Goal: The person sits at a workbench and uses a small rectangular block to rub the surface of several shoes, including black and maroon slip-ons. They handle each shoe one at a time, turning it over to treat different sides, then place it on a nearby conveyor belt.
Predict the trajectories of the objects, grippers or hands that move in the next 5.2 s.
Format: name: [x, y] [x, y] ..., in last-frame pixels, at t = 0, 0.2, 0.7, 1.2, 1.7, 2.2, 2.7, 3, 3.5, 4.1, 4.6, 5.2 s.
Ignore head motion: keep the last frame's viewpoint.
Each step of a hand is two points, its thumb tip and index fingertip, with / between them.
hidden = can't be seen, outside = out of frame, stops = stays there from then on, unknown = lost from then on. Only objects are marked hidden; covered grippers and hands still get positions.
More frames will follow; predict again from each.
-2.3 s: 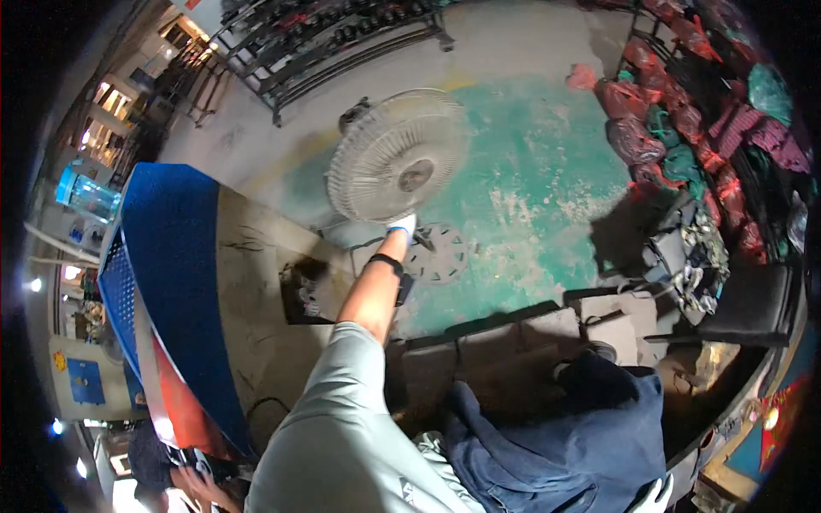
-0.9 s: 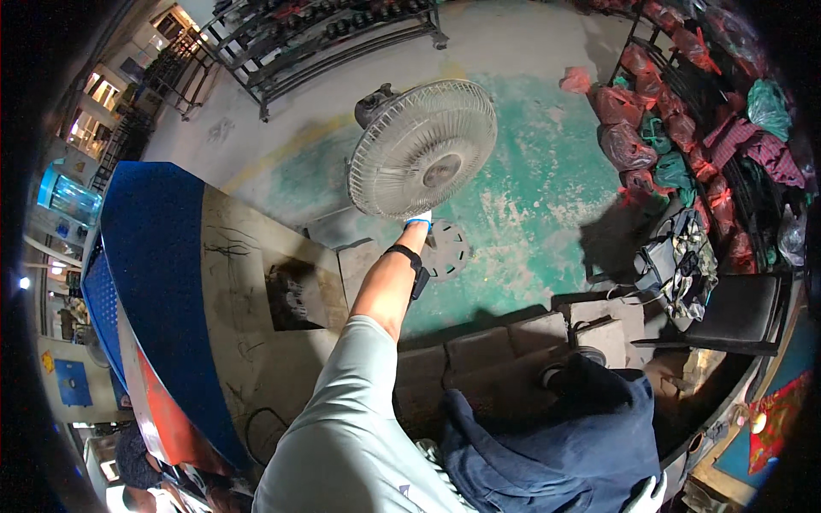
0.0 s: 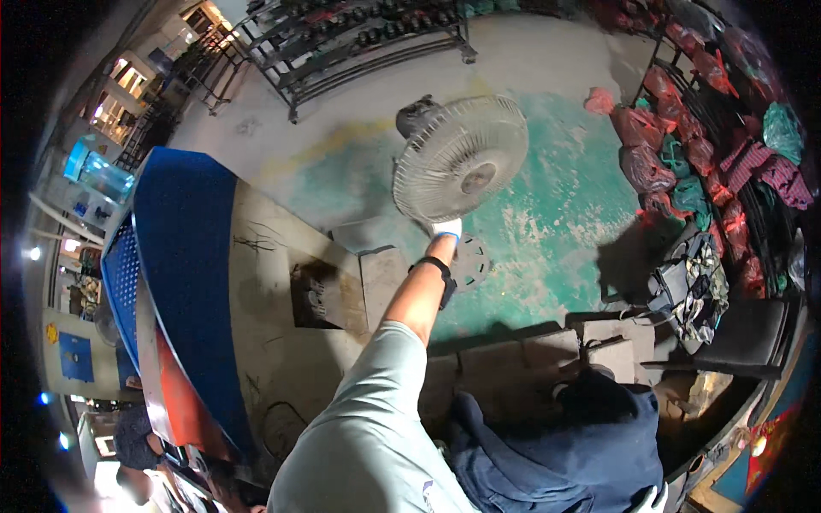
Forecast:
right hand: [657, 488]/[666, 487] [658, 498]/[666, 497] [659, 487]/[671, 481] [653, 490]/[677, 471] outside outside outside outside outside outside stops

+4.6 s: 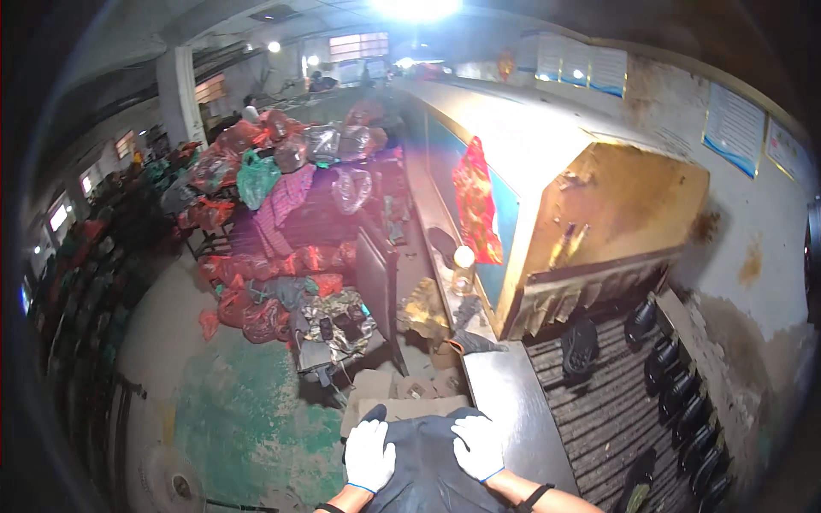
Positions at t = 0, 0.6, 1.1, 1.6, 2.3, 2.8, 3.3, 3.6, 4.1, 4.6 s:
left hand: [392, 448]/[383, 427] [391, 444]/[382, 427] [389, 442]/[381, 426] [388, 440]/[381, 426] [386, 439]/[378, 425] [383, 441]/[378, 428] [433, 444]/[426, 411] [425, 444]/[439, 419] [433, 469]/[435, 438] [387, 453]/[400, 450]
right hand: [457, 442]/[456, 431] [461, 439]/[457, 429] [462, 437]/[459, 427] [462, 436]/[461, 426] [456, 436]/[453, 425] [462, 439]/[459, 427] [421, 473]/[424, 418] [403, 491]/[388, 443] [391, 498]/[379, 448] [556, 375]/[589, 353]

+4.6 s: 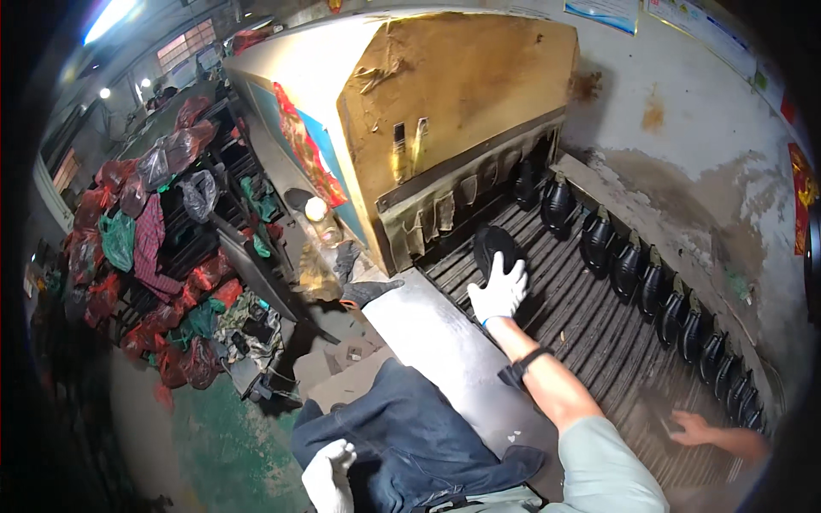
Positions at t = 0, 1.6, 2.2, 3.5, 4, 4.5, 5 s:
black rubber shoe sole: [496, 254] [395, 456] [353, 456] [326, 456] [333, 467] [346, 457] [363, 438]
black slip-on shoe upper on a green last: hidden [491, 310] [417, 391] [389, 437] [376, 440] [362, 444] [350, 443]
left hand: [328, 456]/[341, 444] [340, 423]/[345, 395] [298, 419]/[318, 390] [323, 422]/[341, 384] [357, 437]/[342, 385] [340, 433]/[323, 392] [308, 420]/[302, 395]
right hand: [472, 289]/[499, 253] [508, 322]/[492, 324] [439, 438]/[428, 411] [414, 486]/[416, 430] [409, 483]/[410, 429] [398, 482]/[391, 425] [391, 474]/[382, 429]

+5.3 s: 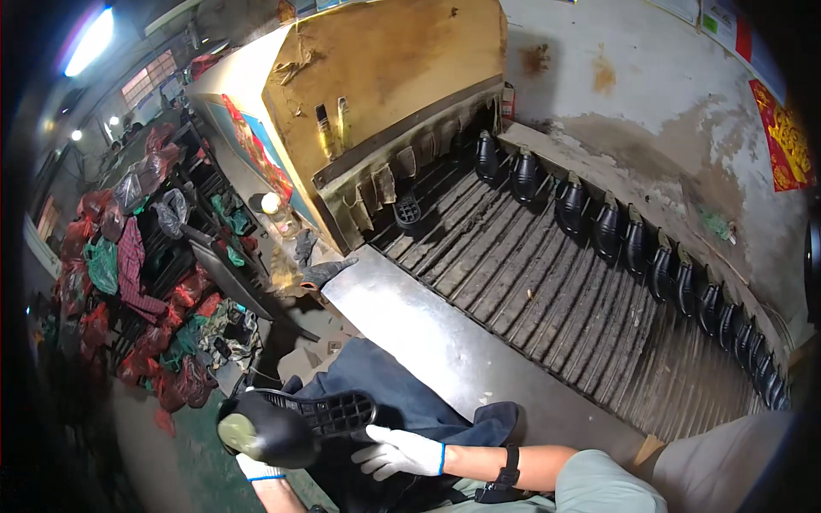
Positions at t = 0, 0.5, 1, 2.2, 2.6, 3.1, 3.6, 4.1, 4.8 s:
black rubber shoe sole: [321, 413] [356, 416] [341, 423] [352, 420] [374, 431] [374, 429] [377, 431] [376, 428] [354, 422]
black slip-on shoe upper on a green last: [267, 430] [307, 439] [306, 443] [340, 435] [365, 448] [364, 447] [365, 446] [364, 444] [373, 403]
left hand: [237, 401]/[254, 384] [321, 427]/[315, 406] [280, 445]/[289, 423] [322, 438]/[314, 418] [358, 455]/[346, 448] [364, 453]/[365, 439] [367, 460]/[365, 443] [379, 462]/[360, 449] [328, 429]/[315, 413]
right hand: [369, 426]/[350, 442] [363, 388]/[349, 380] [367, 412]/[344, 379] [351, 420]/[339, 395] [391, 450]/[388, 426] [394, 446]/[385, 431] [381, 424]/[376, 406] [357, 404]/[359, 380] [397, 427]/[379, 405]

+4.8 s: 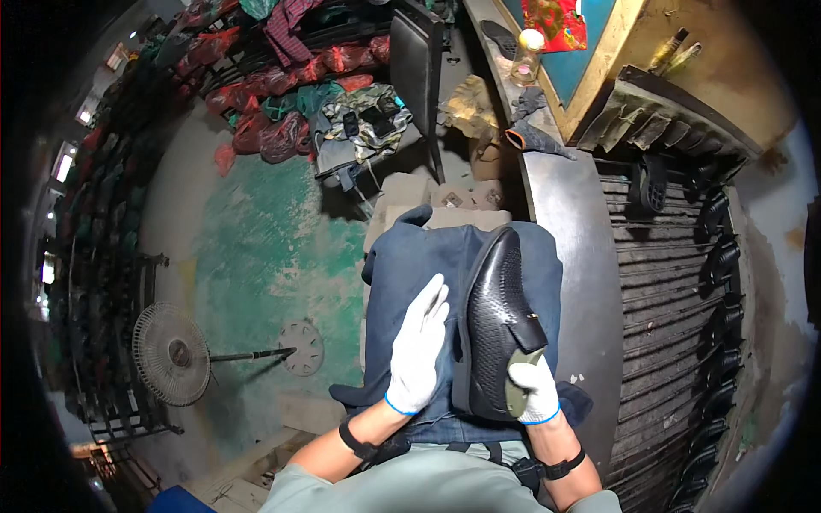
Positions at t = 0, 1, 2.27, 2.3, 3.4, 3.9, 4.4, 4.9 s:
black rubber shoe sole: [463, 323] [458, 341] [477, 387] [478, 387] [468, 278] [631, 312] [648, 324] [648, 324]
black slip-on shoe upper on a green last: [500, 323] [490, 339] [501, 360] [502, 360] [503, 276] [656, 299] [664, 321] [664, 321]
black rubber shoe sole: [650, 183] [650, 183] [650, 183] [650, 183] [650, 183] [650, 183] [650, 183] [485, 275]
left hand: [444, 320]/[434, 282] [447, 310]/[453, 291] [470, 302]/[489, 297] [471, 300]/[490, 295] [469, 317]/[496, 317] [440, 287]/[466, 293] [468, 298]/[480, 288] [496, 248]/[507, 232]
right hand: [509, 372]/[498, 325] [505, 386]/[484, 343] [522, 349]/[476, 334] [521, 349]/[475, 336] [475, 344]/[533, 285] [647, 303]/[651, 303] [641, 236]/[677, 226] [582, 299]/[597, 271]

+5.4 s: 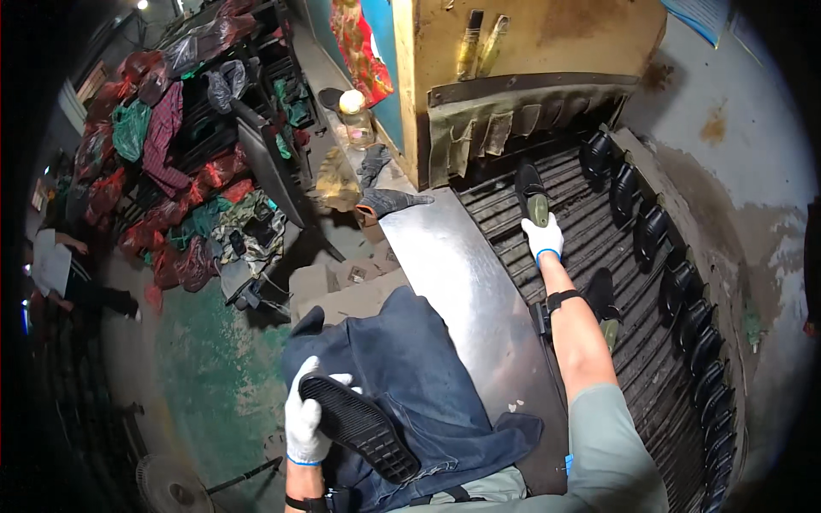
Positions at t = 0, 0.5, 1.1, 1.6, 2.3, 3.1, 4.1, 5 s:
black rubber shoe sole: [359, 426] [360, 421] [358, 354] [368, 366] [384, 387] [337, 381] [447, 346] [460, 354]
black slip-on shoe upper on a green last: [532, 196] [511, 299] [363, 423] [351, 419] [336, 421] [326, 420] [332, 421] [361, 425]
left hand: [313, 403]/[316, 361] [303, 376]/[327, 349] [284, 368]/[317, 324] [287, 375]/[321, 324] [344, 391]/[324, 323] [290, 362]/[304, 338] [326, 391]/[339, 368] [363, 404]/[367, 375]
right hand: [519, 222]/[543, 211] [529, 340]/[480, 322] [409, 465]/[425, 389] [403, 460]/[415, 392] [396, 454]/[411, 387] [422, 421]/[403, 396] [407, 408]/[384, 352] [418, 403]/[401, 362]

